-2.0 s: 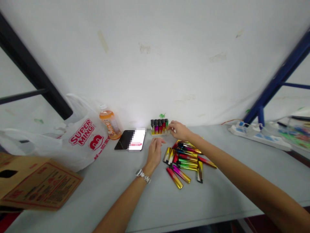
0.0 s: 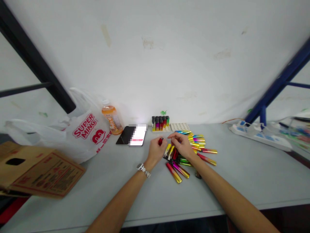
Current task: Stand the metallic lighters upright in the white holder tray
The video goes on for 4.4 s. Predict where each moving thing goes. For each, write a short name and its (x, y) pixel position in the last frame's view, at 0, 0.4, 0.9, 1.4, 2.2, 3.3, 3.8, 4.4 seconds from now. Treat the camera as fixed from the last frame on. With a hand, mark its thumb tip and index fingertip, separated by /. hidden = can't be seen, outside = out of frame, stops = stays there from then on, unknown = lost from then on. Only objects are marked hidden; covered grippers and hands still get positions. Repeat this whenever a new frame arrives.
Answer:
red and gold metallic lighter: (160, 142) (160, 142) (160, 142) (161, 142) (162, 145) (168, 123) stops
left hand: (165, 139)/(164, 147) (166, 139)/(163, 146) (167, 137)/(163, 147) (165, 139)/(164, 145) (167, 147)/(166, 149) (164, 141)/(164, 140) (163, 141)/(164, 141) (158, 140)/(160, 138)
right hand: (171, 138)/(168, 139) (170, 140)/(167, 141) (170, 140)/(167, 141) (171, 141)/(166, 141) (166, 145)/(161, 140) (168, 120)/(168, 121) (169, 122)/(168, 120) (164, 146)/(164, 140)

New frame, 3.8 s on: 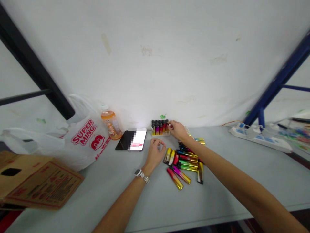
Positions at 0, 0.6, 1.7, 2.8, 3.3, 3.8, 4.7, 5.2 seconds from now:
gold metallic lighter: (168, 155) hidden (167, 142) (159, 141) (162, 143) stops
gold metallic lighter: (172, 157) hidden (170, 147) stops
left hand: (163, 146)/(164, 145) (158, 144)/(160, 143) (164, 147)/(162, 146) (160, 144)/(161, 142) (163, 138)/(164, 138) (160, 135)/(166, 148) (159, 136)/(164, 150) (161, 140)/(163, 150)
right hand: (169, 126)/(167, 124) (164, 150)/(164, 144) (172, 141)/(170, 140) (164, 142)/(162, 142) (166, 145)/(165, 147) (172, 142)/(173, 149) (170, 144)/(171, 151) (170, 144)/(171, 152)

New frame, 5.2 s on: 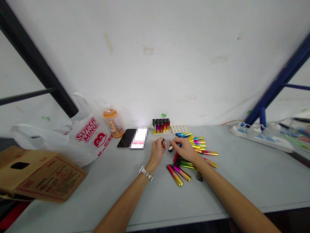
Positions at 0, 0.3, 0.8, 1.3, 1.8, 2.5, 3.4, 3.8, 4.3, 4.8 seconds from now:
gold metallic lighter: (163, 142) (164, 143) (166, 144) (167, 125) stops
gold metallic lighter: (171, 148) (171, 148) (171, 148) (171, 148) (171, 148) (171, 148) (166, 135) (164, 137) (167, 142) (164, 144)
left hand: (162, 138)/(164, 147) (163, 136)/(165, 148) (161, 136)/(168, 146) (157, 135)/(163, 141) (157, 134)/(164, 142) (157, 135)/(164, 143) (163, 136)/(160, 134) (167, 138)/(166, 137) (173, 142)/(169, 148) (169, 141)/(166, 150)
right hand: (170, 142)/(172, 149) (170, 143)/(168, 143) (168, 141)/(168, 139) (168, 125)/(167, 123) (167, 125)/(164, 124) (170, 131)/(164, 123) (168, 142)/(165, 140) (168, 142)/(168, 141) (173, 141)/(172, 145) (172, 141)/(172, 147)

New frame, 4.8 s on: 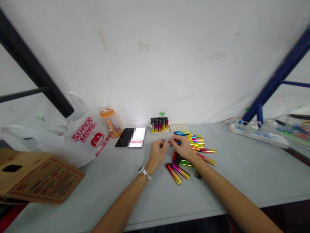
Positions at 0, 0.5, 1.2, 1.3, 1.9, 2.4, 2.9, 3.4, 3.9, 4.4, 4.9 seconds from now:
gold metallic lighter: (162, 143) (163, 144) (162, 143) (163, 143) (165, 145) (167, 125) stops
blue and gold metallic lighter: hidden hidden hidden hidden hidden hidden hidden (180, 139) (176, 143) (164, 141) (164, 143)
left hand: (167, 140)/(165, 149) (170, 140)/(167, 150) (168, 140)/(164, 149) (168, 140)/(164, 150) (155, 135)/(165, 143) (157, 135)/(162, 141) (157, 135)/(163, 142) (161, 136)/(164, 142) (164, 138)/(165, 142) (160, 135)/(167, 143) (163, 136)/(165, 148)
right hand: (170, 140)/(170, 146) (170, 141)/(170, 146) (169, 141)/(168, 144) (169, 142)/(166, 140) (167, 142)/(169, 141) (167, 122)/(170, 123) (170, 126)/(168, 119) (177, 139)/(175, 137) (174, 146)/(176, 144) (165, 138)/(166, 138) (171, 138)/(170, 142)

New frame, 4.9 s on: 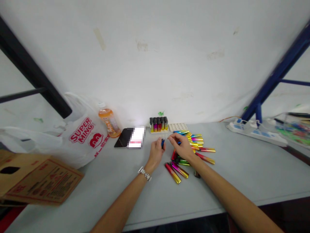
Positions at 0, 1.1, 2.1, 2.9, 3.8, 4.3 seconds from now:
blue and gold metallic lighter: (163, 143) (162, 144) (165, 125) stops
blue and gold metallic lighter: hidden hidden hidden hidden (180, 132) (174, 136)
left hand: (161, 136)/(164, 148) (160, 137)/(163, 148) (151, 136)/(157, 138) (155, 136)/(161, 141) (171, 138)/(172, 139) (165, 135)/(165, 137)
right hand: (169, 138)/(169, 141) (169, 140)/(168, 142) (165, 125)/(164, 123) (164, 126)/(160, 123) (186, 130)/(184, 130) (176, 137)/(174, 136)

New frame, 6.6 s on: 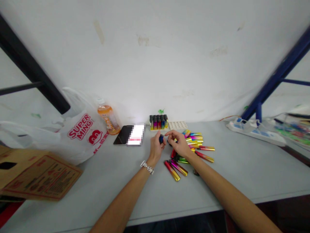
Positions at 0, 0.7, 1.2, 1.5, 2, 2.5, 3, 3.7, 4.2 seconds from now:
blue and gold metallic lighter: (161, 139) (163, 140) (164, 142) (167, 135) (167, 124) stops
left hand: (159, 131)/(165, 143) (162, 135)/(164, 144) (159, 130)/(166, 142) (159, 131)/(167, 136) (158, 132)/(164, 137) stops
right hand: (169, 140)/(166, 137) (168, 141)/(165, 138) (163, 141)/(165, 139) (169, 132)/(170, 130) (167, 123)/(167, 121) stops

